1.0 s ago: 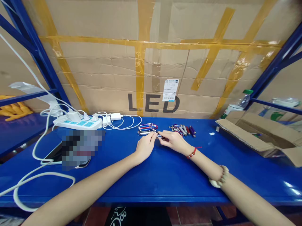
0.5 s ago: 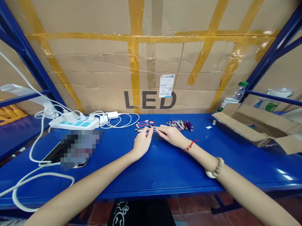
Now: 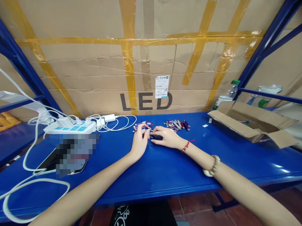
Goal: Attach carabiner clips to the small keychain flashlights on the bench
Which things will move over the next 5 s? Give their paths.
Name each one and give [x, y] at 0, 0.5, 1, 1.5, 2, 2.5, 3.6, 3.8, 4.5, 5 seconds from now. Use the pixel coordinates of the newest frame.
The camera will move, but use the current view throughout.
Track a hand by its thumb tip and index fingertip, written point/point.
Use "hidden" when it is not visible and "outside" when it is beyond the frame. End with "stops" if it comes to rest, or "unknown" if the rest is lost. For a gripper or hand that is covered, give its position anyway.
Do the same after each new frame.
black keychain flashlight: [157, 137] [157, 136] [157, 134] [175, 117] [178, 122] [188, 119] [190, 125] stops
left hand: [149, 129]/[149, 127] [153, 132]/[157, 134] [151, 130]/[154, 127] [147, 129]/[149, 130] [148, 131]/[150, 131] [149, 132]/[150, 131] [145, 129]/[147, 129] [146, 130]/[148, 129] [148, 131]/[150, 131] [148, 132]/[150, 131]
right hand: [152, 141]/[150, 137] [149, 140]/[148, 136] [150, 136]/[149, 137] [173, 121]/[173, 118] [177, 123]/[175, 123] [186, 118]/[186, 118] [152, 139]/[155, 138] stops

